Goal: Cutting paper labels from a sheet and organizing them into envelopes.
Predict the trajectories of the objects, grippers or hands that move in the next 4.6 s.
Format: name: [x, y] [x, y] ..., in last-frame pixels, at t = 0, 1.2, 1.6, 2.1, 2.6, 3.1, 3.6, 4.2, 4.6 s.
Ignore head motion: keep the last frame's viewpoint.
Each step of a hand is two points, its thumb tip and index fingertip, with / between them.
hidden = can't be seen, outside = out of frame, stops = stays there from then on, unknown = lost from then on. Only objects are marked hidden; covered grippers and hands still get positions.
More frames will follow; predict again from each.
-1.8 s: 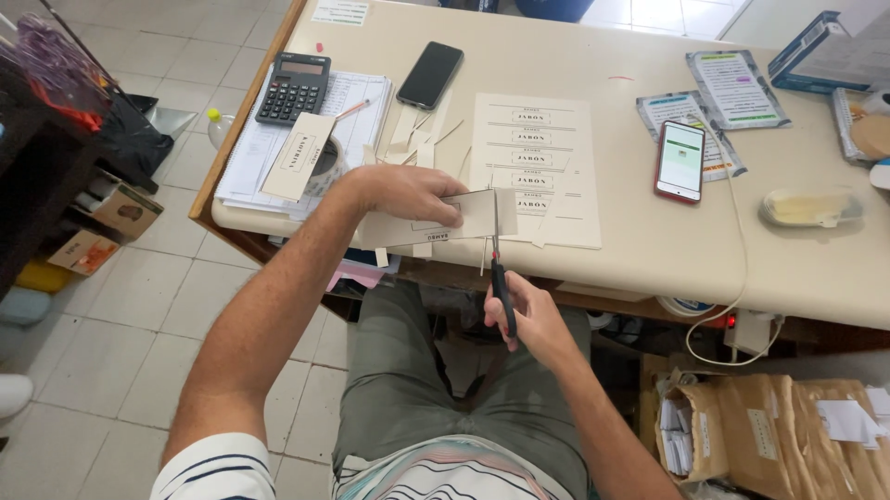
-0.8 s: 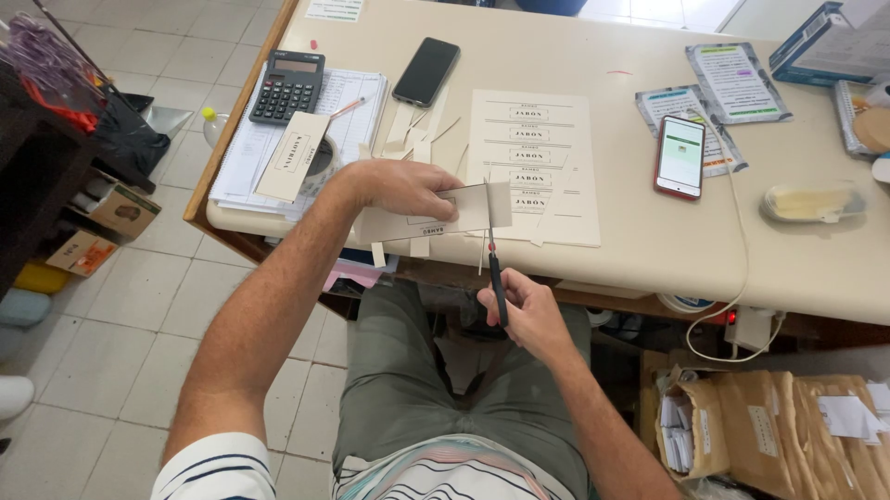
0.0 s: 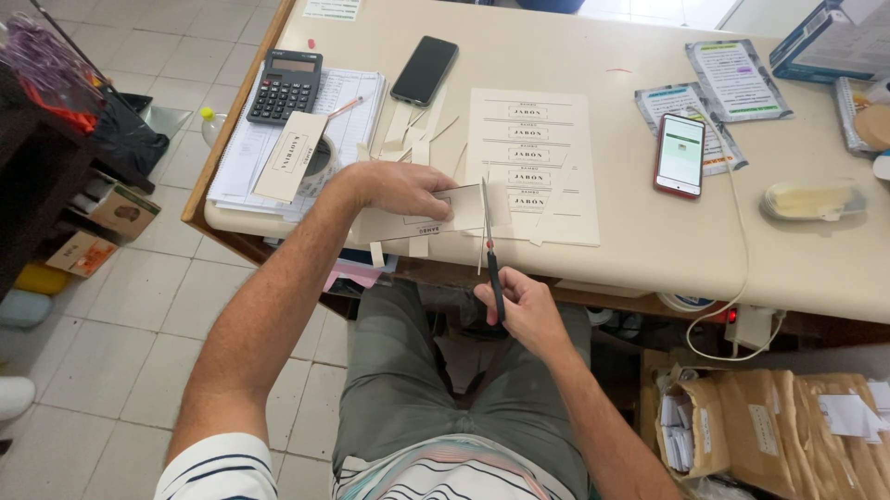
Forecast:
red and black scissors: [491, 257] [579, 235] [547, 239] [501, 307] [500, 275] [498, 272] [498, 269] [517, 265] [607, 214]
cream Kaotrina paper label: [428, 217] [477, 257] [466, 279] [442, 227] [445, 232] [442, 228] [445, 226] [431, 227] [426, 273]
left hand: [446, 217]/[457, 211] [437, 238]/[433, 229] [486, 264]/[483, 270] [458, 207]/[457, 215] [464, 214]/[462, 222] [464, 208]/[463, 217] [466, 207]/[463, 216] [457, 207]/[451, 213] [433, 247]/[433, 258]
right hand: [475, 287]/[487, 301] [530, 274]/[544, 270] [508, 280]/[521, 263] [483, 345]/[490, 344] [481, 303]/[486, 313] [479, 301]/[488, 313] [480, 296]/[495, 316] [490, 294]/[502, 300] [587, 260]/[609, 221]

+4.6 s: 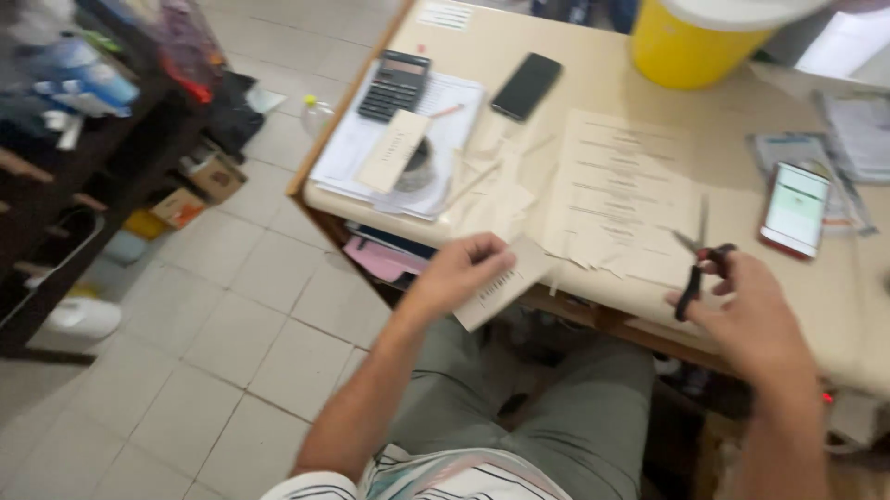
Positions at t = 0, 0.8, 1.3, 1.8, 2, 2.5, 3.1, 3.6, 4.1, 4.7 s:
red and black scissors: [699, 257] [644, 219] stops
cream Kaotrina paper label: [501, 282] [408, 181] [516, 328] [454, 271] [386, 190] [407, 147] [409, 125] [578, 371] [590, 427] [600, 426]
cream Kaotrina paper label: [394, 150] [394, 150] [394, 150] [394, 150] [394, 150] [419, 123] hidden hidden hidden hidden
left hand: [512, 258]/[509, 269] [411, 155]/[407, 169] [512, 316]/[510, 320] [417, 244]/[423, 239] [376, 137]/[386, 137] [421, 125]/[395, 89] [409, 150]/[400, 107] [567, 414]/[583, 343] [594, 388]/[612, 370] [627, 429]/[633, 455]
right hand: [669, 300]/[700, 264] [676, 252]/[675, 217] [527, 337]/[524, 306] [496, 295]/[505, 296] [447, 330]/[445, 326] [496, 373]/[490, 378] [500, 364]/[494, 360] [579, 369]/[563, 354] [589, 428]/[545, 417] [578, 441]/[567, 463]

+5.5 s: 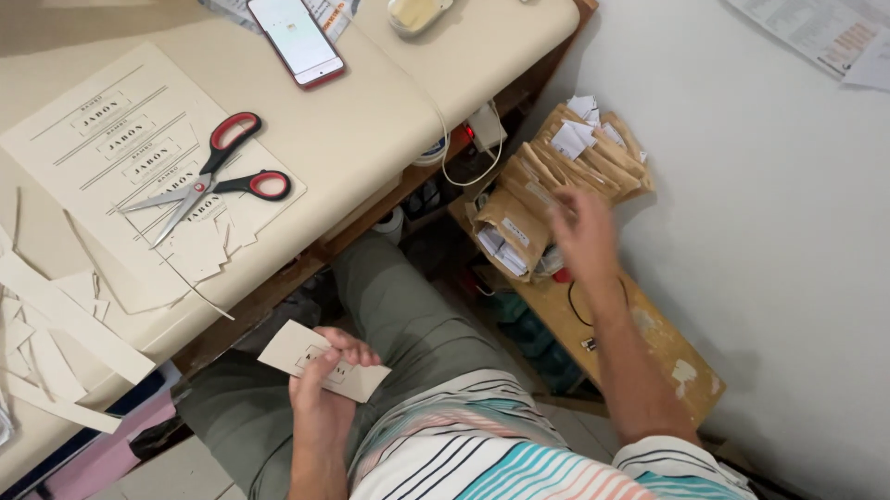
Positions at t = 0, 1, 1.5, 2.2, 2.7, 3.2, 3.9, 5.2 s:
cream Kaotrina paper label: [324, 361] [324, 355] [339, 350] [340, 351] [335, 355] [334, 355] [361, 339] [598, 174]
left hand: [336, 353]/[342, 348] [335, 345]/[343, 342] [349, 341]/[355, 335] [349, 340]/[356, 336] [343, 344]/[351, 339] [344, 344]/[352, 338] [381, 330]/[389, 323] [552, 229]/[556, 194]
right hand: [550, 208]/[551, 194] [555, 222]/[587, 194] [547, 233]/[550, 242] [568, 215]/[603, 200] [563, 204]/[589, 171] [555, 210]/[557, 198] [547, 232]/[539, 223] [604, 186]/[577, 194]

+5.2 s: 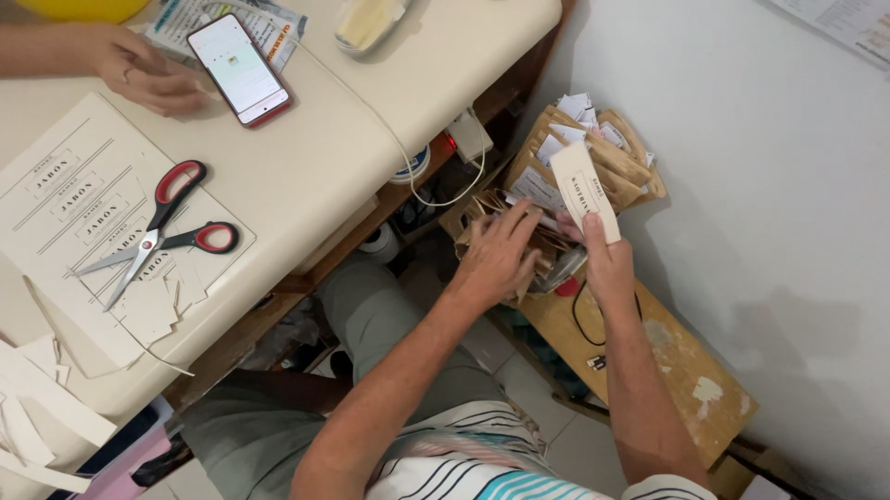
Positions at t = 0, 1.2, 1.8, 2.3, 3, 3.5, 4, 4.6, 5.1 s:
cream Kaotrina paper label: [584, 192] [568, 190] [555, 198] [556, 190] [559, 190] [562, 191] [558, 202] [552, 208] [528, 201]
left hand: [539, 249]/[541, 212] [524, 237]/[529, 179] [542, 261]/[539, 230] [534, 267]/[532, 240] [532, 268]/[530, 239] [534, 260]/[526, 223] [531, 259]/[522, 226] [529, 257]/[522, 223] [510, 223]/[515, 216]
right hand: [588, 207]/[563, 213] [580, 209]/[573, 223] [571, 220]/[573, 233] [577, 208]/[579, 217] [577, 204]/[575, 216] [573, 209]/[579, 213] [571, 224]/[581, 216] [571, 232]/[569, 219] [541, 222]/[554, 222]

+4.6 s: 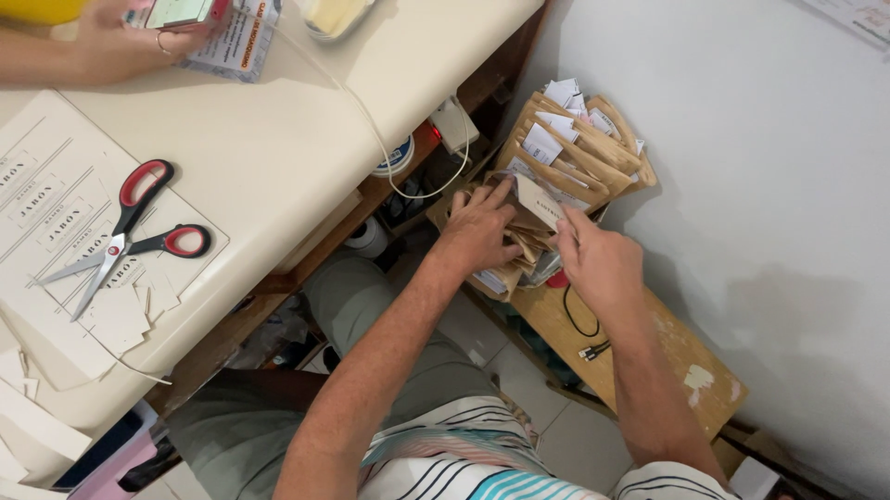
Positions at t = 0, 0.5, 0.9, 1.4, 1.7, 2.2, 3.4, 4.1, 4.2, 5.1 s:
cream Kaotrina paper label: [540, 203] [516, 195] [522, 188] [522, 196] hidden hidden hidden hidden hidden hidden
bunch of brown paper envelopes: [551, 187] [551, 184] [551, 185] [551, 185] [549, 184] [537, 184] [527, 193] [538, 190] stops
left hand: [518, 252]/[511, 217] [498, 217]/[503, 210] [491, 216]/[493, 204] [490, 218]/[509, 166] [492, 213]/[506, 152] [389, 336]/[386, 304] [424, 317]/[425, 307] [526, 186]/[529, 188] [524, 183]/[528, 191] [510, 197]/[524, 182]
right hand: [559, 227]/[557, 213] [529, 217]/[543, 216] [543, 202]/[554, 197] [526, 214]/[539, 218] [516, 182]/[524, 186] [517, 186]/[525, 206] [517, 183]/[535, 185] [531, 186]/[546, 191] [540, 176]/[553, 182] [531, 169]/[537, 163]

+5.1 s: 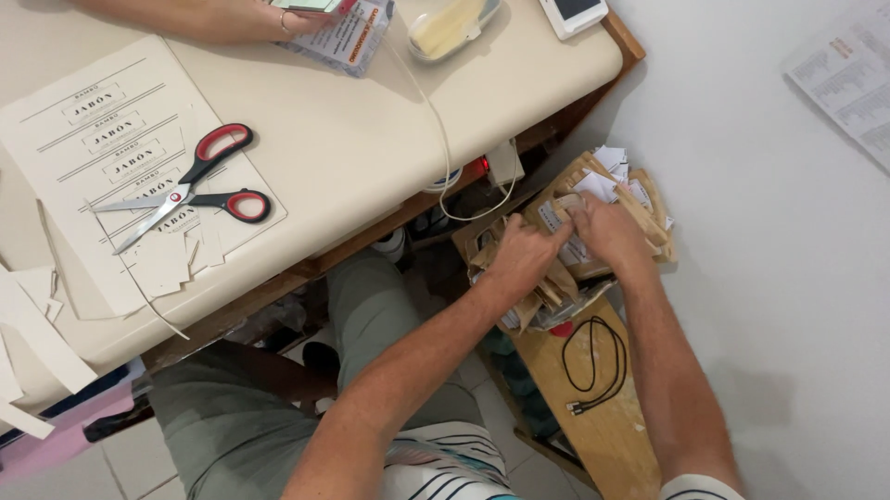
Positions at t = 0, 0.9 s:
left hand: [549, 239]/[567, 228] [542, 242]/[544, 240]
right hand: [572, 218]/[577, 214] [556, 229]/[557, 231]

